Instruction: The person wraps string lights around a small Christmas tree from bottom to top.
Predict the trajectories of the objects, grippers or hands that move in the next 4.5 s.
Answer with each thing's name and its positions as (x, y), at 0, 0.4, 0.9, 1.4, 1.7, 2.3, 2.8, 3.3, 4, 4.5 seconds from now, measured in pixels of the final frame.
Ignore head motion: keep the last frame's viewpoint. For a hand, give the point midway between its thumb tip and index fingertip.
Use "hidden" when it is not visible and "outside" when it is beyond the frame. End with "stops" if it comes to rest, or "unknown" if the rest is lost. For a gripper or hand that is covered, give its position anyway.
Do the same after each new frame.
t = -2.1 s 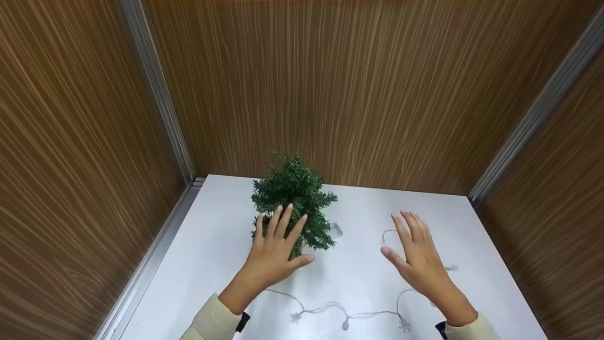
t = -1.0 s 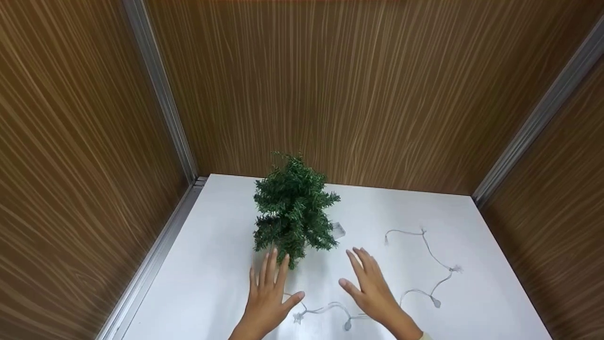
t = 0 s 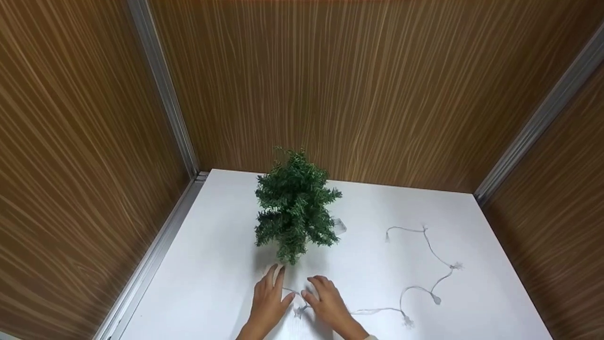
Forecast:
white string lights: (401, 310) (400, 309) (400, 309) (400, 309) (400, 309) (398, 309) (399, 307) (400, 302) (347, 279) (346, 276)
left hand: (295, 279) (294, 287) (295, 295) (296, 295) (296, 294) (287, 284) (288, 289) (287, 288) (266, 260) (256, 246)
right hand: (310, 282) (306, 290) (306, 298) (310, 297) (310, 294) (320, 299) (335, 282) (347, 269) (353, 279) (355, 279)

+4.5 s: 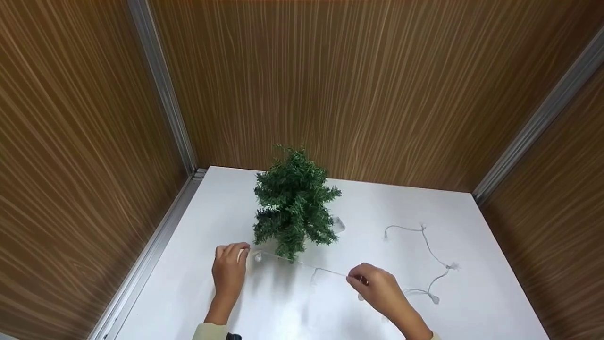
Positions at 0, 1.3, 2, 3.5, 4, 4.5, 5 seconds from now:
white string lights: (345, 276) (363, 254) (373, 237) (365, 242) (363, 244) (383, 253) (394, 254)
left hand: (255, 244) (262, 228) (269, 230) (355, 232) (354, 222) stops
right hand: (354, 278) (369, 255) (380, 237) (370, 240) (369, 247) (387, 249) (408, 258)

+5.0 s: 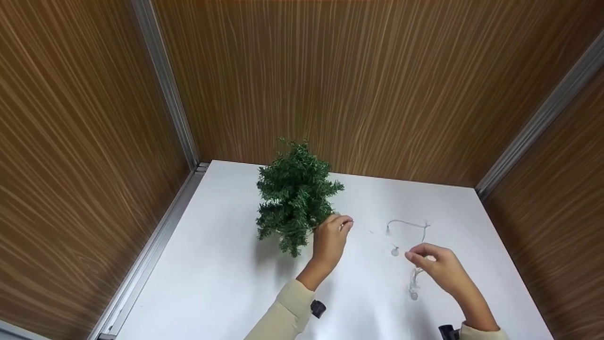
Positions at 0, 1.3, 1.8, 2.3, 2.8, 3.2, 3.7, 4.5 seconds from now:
white string lights: (396, 248) (395, 221) (391, 218) (387, 216) (388, 213) (385, 193) (385, 186) (370, 160)
left hand: (358, 219) (373, 215) (398, 195) (386, 183) (381, 176) (390, 177) (397, 174) (376, 153)
right hand: (411, 252) (420, 212) (400, 195) (394, 202) (399, 209) (399, 188) (398, 178) (395, 182)

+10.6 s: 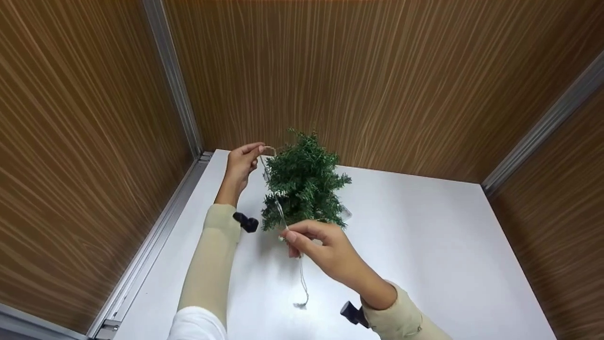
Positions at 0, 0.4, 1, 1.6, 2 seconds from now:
white string lights: (279, 206) (284, 211) (293, 208) (317, 206) (324, 197)
left hand: (269, 143) (269, 152) (271, 164) (273, 171) (275, 171)
right hand: (290, 234) (303, 244) (328, 241) (361, 226) (376, 205)

